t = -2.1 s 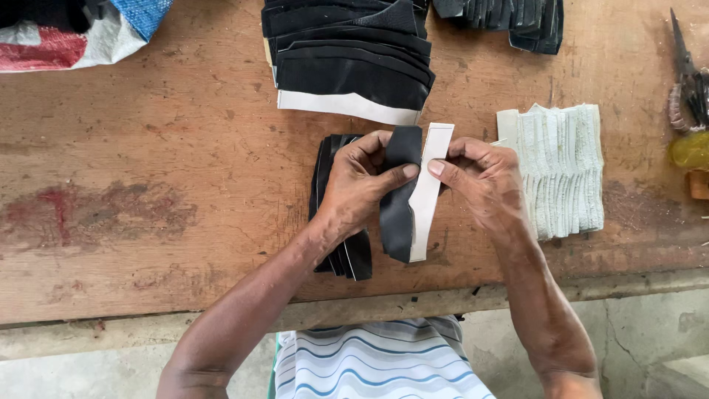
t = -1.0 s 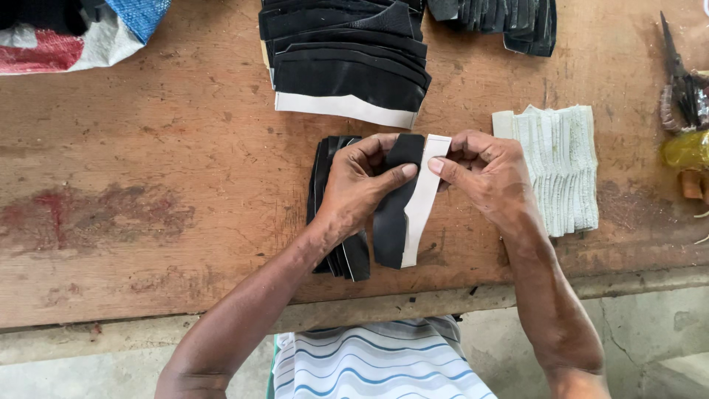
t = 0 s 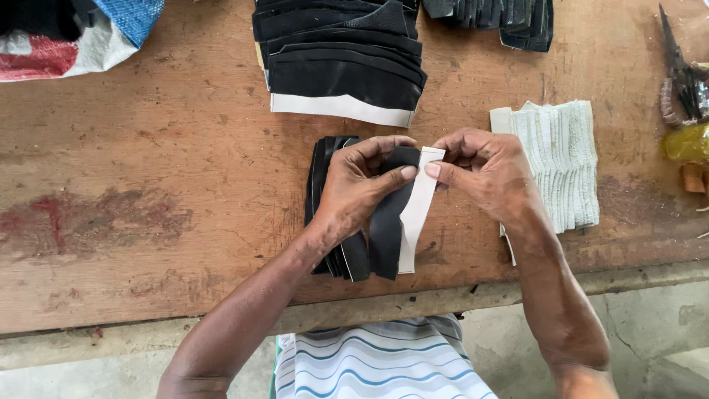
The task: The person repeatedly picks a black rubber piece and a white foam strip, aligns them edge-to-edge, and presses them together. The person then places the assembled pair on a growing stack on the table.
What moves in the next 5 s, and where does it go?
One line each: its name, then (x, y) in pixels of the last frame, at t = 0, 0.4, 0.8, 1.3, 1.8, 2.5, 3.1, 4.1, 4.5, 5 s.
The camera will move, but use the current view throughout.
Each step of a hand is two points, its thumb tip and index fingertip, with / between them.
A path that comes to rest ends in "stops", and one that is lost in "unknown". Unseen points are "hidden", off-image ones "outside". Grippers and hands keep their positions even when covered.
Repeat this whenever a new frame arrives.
black rubber piece: (390, 211) (390, 211) (395, 212) (395, 213) (398, 216) (443, 173) (432, 194) (435, 170) (424, 194) (432, 177)
white foam strip: (418, 209) (417, 208) (421, 210) (422, 212) (425, 214) (432, 139) (414, 170) (408, 158) (391, 193) (396, 179)
left hand: (414, 175)/(412, 147) (412, 170)/(412, 145) (412, 169)/(415, 156) (415, 171)/(417, 161) (415, 172)/(419, 161) (372, 130)/(353, 120) (412, 194)/(415, 160) (413, 177)/(408, 157) (412, 181)/(411, 165) (408, 184)/(406, 165)
right hand: (431, 168)/(432, 154) (429, 162)/(430, 148) (431, 161)/(429, 149) (430, 160)/(430, 151) (427, 161)/(429, 155) (441, 198)/(432, 168) (434, 197)/(435, 185) (429, 177)/(433, 174) stops

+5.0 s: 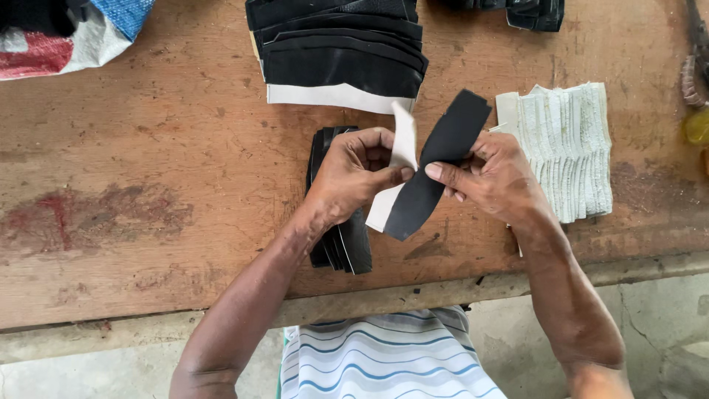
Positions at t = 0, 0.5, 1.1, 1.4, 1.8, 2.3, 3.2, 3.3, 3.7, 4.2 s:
white foam strip: (399, 170) (410, 156) (403, 178) (399, 179) (401, 180) (402, 178) (412, 171) (414, 169) (414, 157) (408, 152)
left hand: (411, 174)/(409, 155) (414, 179)/(411, 159) (416, 171)/(411, 158) (415, 170)/(410, 158) (416, 172)/(411, 160) (415, 173)/(408, 160) (415, 168)/(416, 139) (413, 163)/(417, 139) (422, 176)/(420, 150) (416, 168)/(415, 146)
right hand: (430, 170)/(433, 166) (433, 177)/(435, 166) (432, 183)/(436, 175) (430, 183)/(432, 174) (432, 183)/(436, 178) (431, 181)/(433, 179) (439, 185)/(444, 183) (442, 185)/(444, 181) (440, 179)/(441, 169) (433, 168)/(439, 154)

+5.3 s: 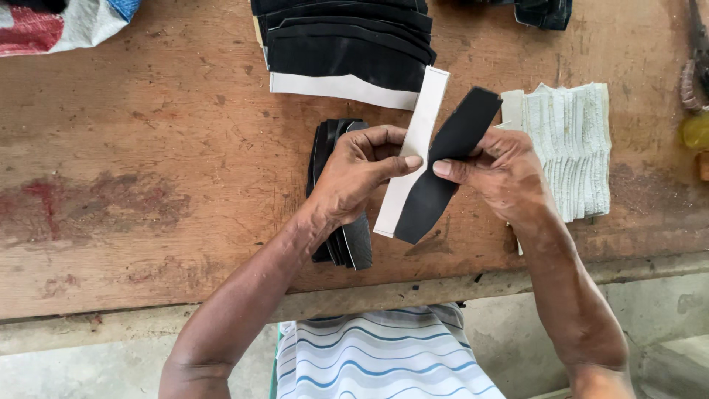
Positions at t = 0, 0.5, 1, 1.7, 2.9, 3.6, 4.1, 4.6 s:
white foam strip: (413, 152) (410, 153) (409, 154) (406, 156) (415, 148) (407, 148) (404, 151) (401, 161)
left hand: (417, 164)/(420, 143) (421, 162)/(414, 136) (417, 155)/(414, 129) (418, 155)/(415, 127) (421, 174)/(418, 125) (421, 166)/(417, 141) (415, 153)/(408, 129) (413, 149)/(413, 124)
right hand: (439, 169)/(440, 151) (439, 169)/(437, 153) (438, 168)/(434, 146) (438, 156)/(435, 144) (440, 171)/(443, 143) (441, 162)/(442, 142) (439, 159)/(436, 135) (434, 159)/(430, 135)

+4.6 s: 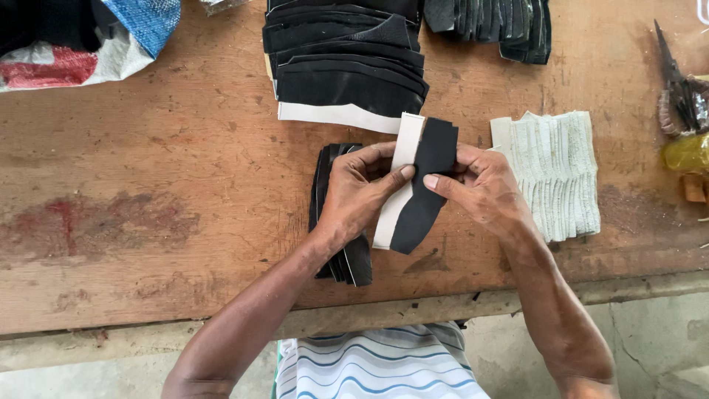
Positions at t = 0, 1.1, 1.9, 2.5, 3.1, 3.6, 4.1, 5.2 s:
black rubber piece: (429, 185) (431, 197) (433, 192) (434, 187) (427, 191) (427, 201) (425, 205) (426, 210)
white foam strip: (399, 183) (401, 188) (403, 188) (404, 181) (398, 187) (398, 198) (397, 206) (398, 210)

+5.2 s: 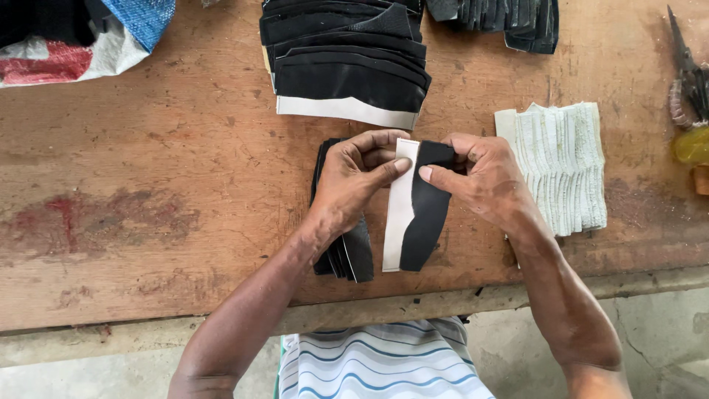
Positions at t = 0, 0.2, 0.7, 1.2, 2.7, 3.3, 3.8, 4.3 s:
left hand: (407, 163)/(405, 138) (411, 172)/(410, 143) (409, 166)/(407, 138) (408, 162)/(405, 133) (408, 166)/(407, 142) (408, 167)/(410, 157) (408, 171)/(410, 159) (410, 171)/(413, 142)

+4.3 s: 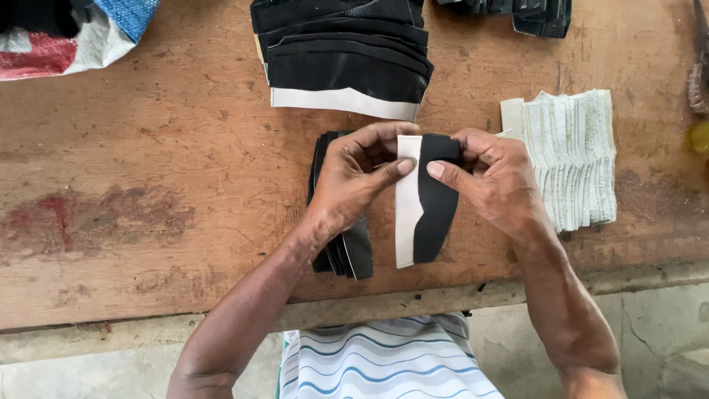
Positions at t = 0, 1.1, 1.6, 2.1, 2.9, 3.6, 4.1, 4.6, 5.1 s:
black rubber piece: (438, 197) (437, 192) (413, 89) (341, 74) (353, 74) stops
white foam strip: (409, 202) (407, 194) (394, 116) (341, 102) (352, 100) stops
black rubber piece: (354, 214) (354, 214) (354, 214) (354, 214) (354, 214) (471, 247) (426, 214) stops
white foam strip: hidden hidden hidden (512, 191) (512, 191) (512, 191) (512, 191) (516, 199) (526, 199)
left hand: (411, 164)/(414, 134) (414, 167)/(418, 148) (390, 141)/(371, 133) (399, 157)/(392, 156) (345, 105)/(345, 98) (350, 154)/(359, 155) (366, 140)/(372, 135) (469, 167)/(476, 134) (487, 166)/(502, 123)
right hand: (431, 165)/(434, 152) (430, 160)/(429, 145) (447, 111)/(455, 95) (367, 98)/(349, 52) (367, 179)/(354, 132) (485, 223)/(481, 205) (500, 165)/(501, 124) (495, 182)/(497, 168) (506, 174)/(516, 167)

